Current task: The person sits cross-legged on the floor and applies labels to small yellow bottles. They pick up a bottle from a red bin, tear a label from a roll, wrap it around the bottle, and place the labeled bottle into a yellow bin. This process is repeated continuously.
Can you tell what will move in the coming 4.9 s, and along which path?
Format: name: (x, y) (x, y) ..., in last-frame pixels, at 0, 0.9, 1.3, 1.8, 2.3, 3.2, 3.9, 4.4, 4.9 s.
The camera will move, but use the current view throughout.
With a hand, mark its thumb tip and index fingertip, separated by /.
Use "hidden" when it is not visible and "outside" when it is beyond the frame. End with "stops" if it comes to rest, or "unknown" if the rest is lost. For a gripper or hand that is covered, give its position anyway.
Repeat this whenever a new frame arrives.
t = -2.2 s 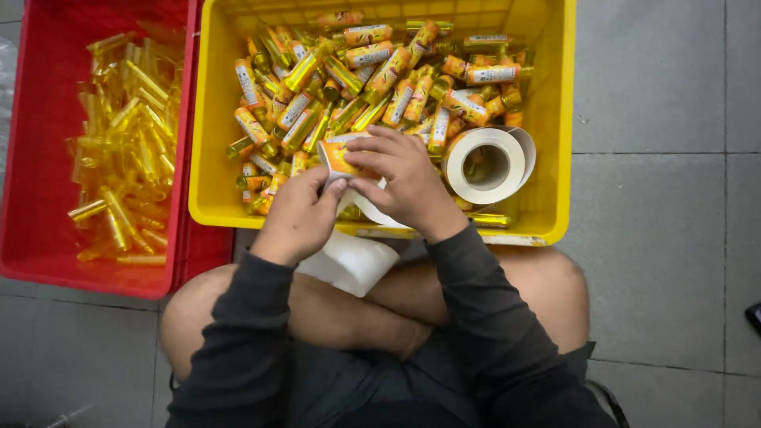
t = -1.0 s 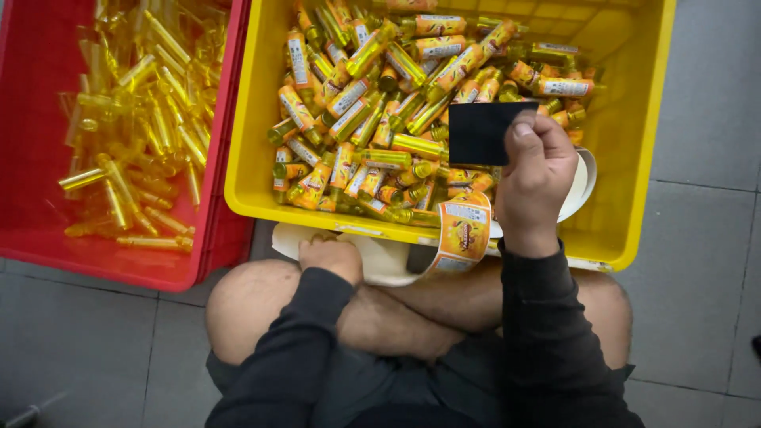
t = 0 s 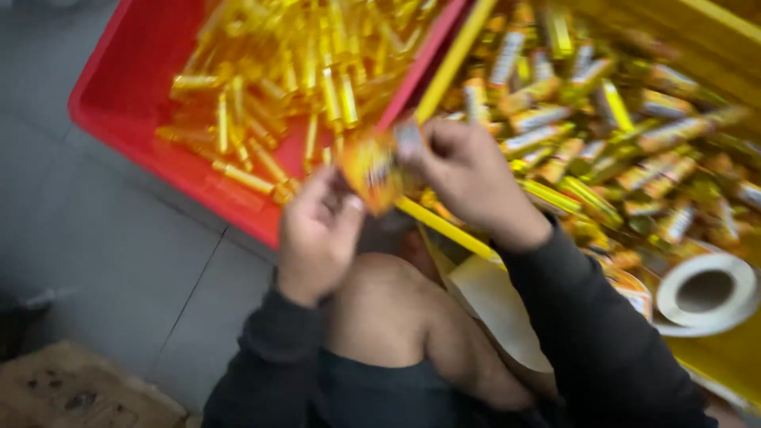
orange Passion label: (378, 169) (304, 109) (410, 127) (712, 241) (686, 221) (646, 223) stops
small yellow bottle: hidden (311, 181) (278, 188) (569, 214) (604, 197) (612, 197) stops
left hand: (353, 206)/(351, 165) (302, 193)/(289, 168) (283, 194)/(273, 183) (568, 222)/(560, 140) (611, 211)/(602, 173) (621, 196)/(618, 163) (612, 205)/(622, 174) stops
right hand: (405, 152)/(415, 166) (318, 103)/(310, 106) (427, 115)/(417, 112) (753, 238)/(724, 211) (703, 217)/(700, 211) (655, 219)/(658, 216) (655, 224)/(664, 220) (654, 223)/(662, 221) (649, 223)/(658, 219)

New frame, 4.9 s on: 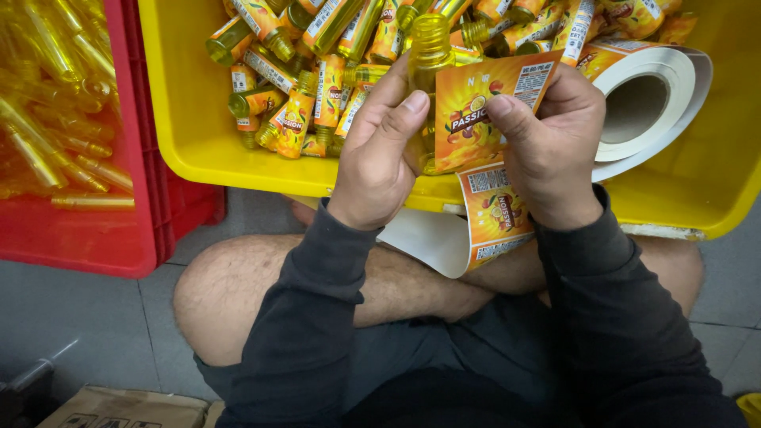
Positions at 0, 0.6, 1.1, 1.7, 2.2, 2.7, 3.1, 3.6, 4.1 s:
orange Passion label: (490, 114) (487, 113) (486, 113) (482, 110) (467, 117) (478, 106) (456, 119) (454, 119) (451, 117)
small yellow bottle: (430, 93) (431, 93) (432, 93) (433, 94) (426, 99) (435, 94) (420, 106) stops
left hand: (419, 107)/(434, 46) (420, 105)/(437, 49) (418, 106)/(439, 51) (434, 109)/(443, 45) (436, 99)/(448, 61) (466, 155)/(446, 53) (439, 105)/(448, 85) (422, 91)/(438, 80) (431, 106)/(437, 79)
right hand: (495, 106)/(508, 93) (493, 105)/(505, 96) (492, 108)/(503, 95) (507, 89)/(498, 94) (492, 96)/(485, 101) (508, 84)/(498, 94) (477, 104)/(469, 102) (475, 103)/(473, 106) (484, 96)/(478, 98)

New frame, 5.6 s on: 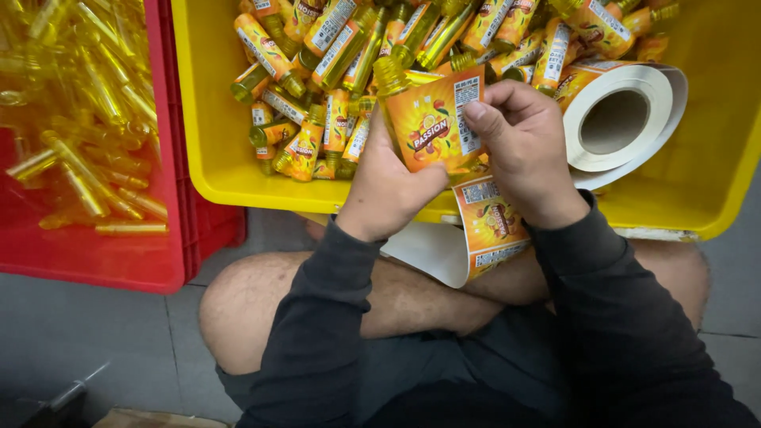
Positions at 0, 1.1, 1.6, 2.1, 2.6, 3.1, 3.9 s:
orange Passion label: (435, 121) (433, 120) (426, 133) (426, 133) (426, 134) (427, 134) (430, 127)
left hand: (438, 167)/(427, 103) (419, 130)/(418, 92) (395, 121)/(415, 110) (418, 131)/(418, 115) (423, 127)/(423, 115) (425, 137)/(419, 105) (435, 172)/(424, 104)
right hand: (472, 110)/(473, 114) (467, 106)/(472, 118) (452, 121)/(458, 127) (450, 123)/(457, 128) (451, 123)/(457, 129) (451, 123)/(457, 129) (459, 112)/(463, 122)

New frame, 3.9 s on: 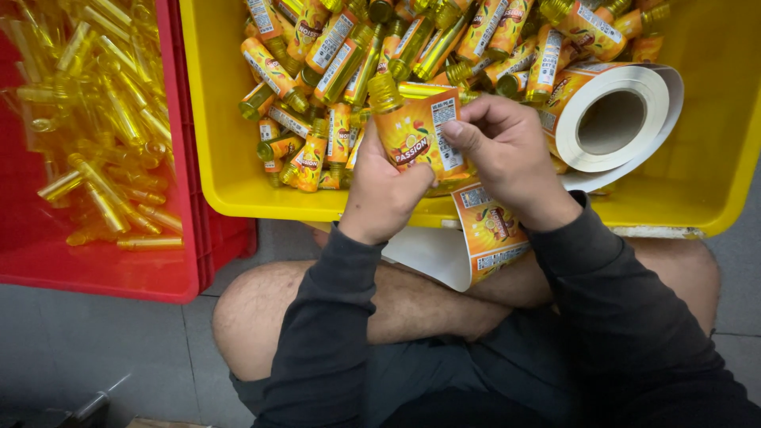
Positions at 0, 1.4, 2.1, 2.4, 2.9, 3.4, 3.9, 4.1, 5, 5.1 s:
orange Passion label: (421, 137) (423, 139) (413, 147) (416, 150) (415, 151) (412, 147) (404, 148) (405, 140) (427, 114) (430, 117)
small yellow bottle: (401, 133) (403, 132) (396, 139) (396, 142) (400, 141) (398, 141) (393, 143) (393, 136) (407, 114) (410, 118)
left hand: (429, 179)/(415, 115) (416, 167)/(412, 108) (394, 131)/(408, 117) (385, 132)/(406, 127) (411, 139)/(409, 125) (412, 144)/(408, 125) (397, 139)/(400, 127) (405, 143)/(394, 108) (425, 139)/(399, 102) (430, 141)/(403, 105)
right hand: (447, 122)/(452, 131) (450, 125)/(455, 133) (434, 142)/(441, 145) (430, 153)/(437, 153) (431, 149)/(437, 151) (433, 154)/(432, 149) (420, 176)/(420, 156) (426, 170)/(427, 151) (444, 135)/(462, 88) (431, 152)/(447, 93)

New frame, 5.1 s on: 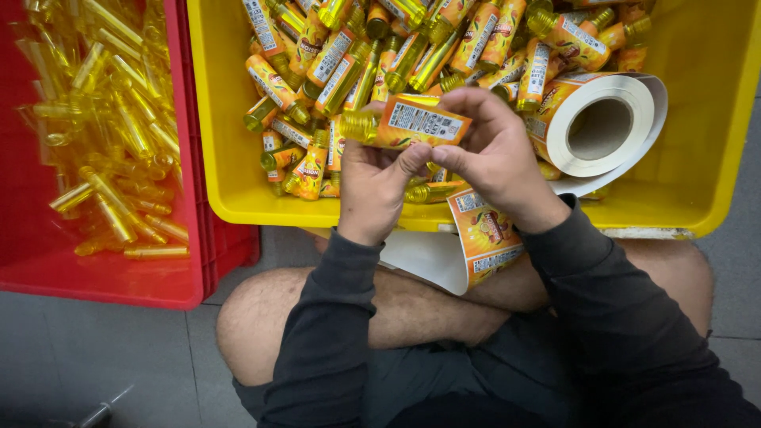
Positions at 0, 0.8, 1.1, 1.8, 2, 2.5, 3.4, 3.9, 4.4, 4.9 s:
orange Passion label: (423, 125) (430, 126) (423, 128) (430, 133) (431, 131) (430, 134) (436, 141) (423, 134) (420, 136) (414, 139)
small yellow bottle: (404, 126) (413, 132) (409, 134) (415, 138) (415, 137) (412, 138) (418, 145) (408, 136) (404, 136) (400, 139)
left hand: (424, 147)/(398, 115) (427, 151)/(400, 117) (425, 150)/(397, 118) (428, 154)/(401, 123) (432, 152)/(405, 122) (430, 153)/(405, 118) (436, 159)/(414, 127) (446, 156)/(405, 114) (398, 140)/(401, 117) (411, 143)/(397, 121)
right hand: (426, 158)/(439, 103) (444, 139)/(439, 96) (465, 128)/(449, 93) (442, 140)/(441, 100) (461, 117)/(441, 94) (460, 126)/(443, 102) (473, 110)/(447, 99) (451, 131)/(437, 103) (451, 134)/(434, 109) (443, 147)/(433, 113)

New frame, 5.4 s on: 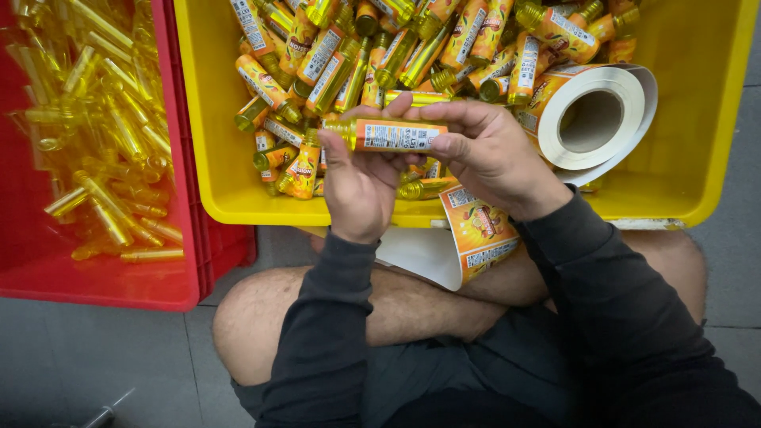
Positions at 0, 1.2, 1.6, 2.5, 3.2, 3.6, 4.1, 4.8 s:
orange Passion label: (402, 137) (410, 140) (421, 137) (411, 133) (408, 129) (412, 142) (429, 154) (434, 161)
small yellow bottle: (386, 136) (393, 136) (415, 130) (406, 121) (396, 119) (402, 132) (421, 143) (427, 152)
left hand: (319, 133)/(372, 114) (410, 149)/(384, 122) (419, 152)/(411, 112) (418, 146)/(393, 104) (412, 145)/(389, 99) (419, 156)/(391, 109) (431, 172)/(405, 126) (442, 182)/(419, 133)
right hand: (436, 142)/(425, 106) (413, 151)/(418, 117) (432, 134)/(432, 121) (425, 144)/(427, 131) (420, 143)/(430, 145) (434, 141)/(439, 122) (434, 144)/(445, 148) (432, 153)/(437, 126)

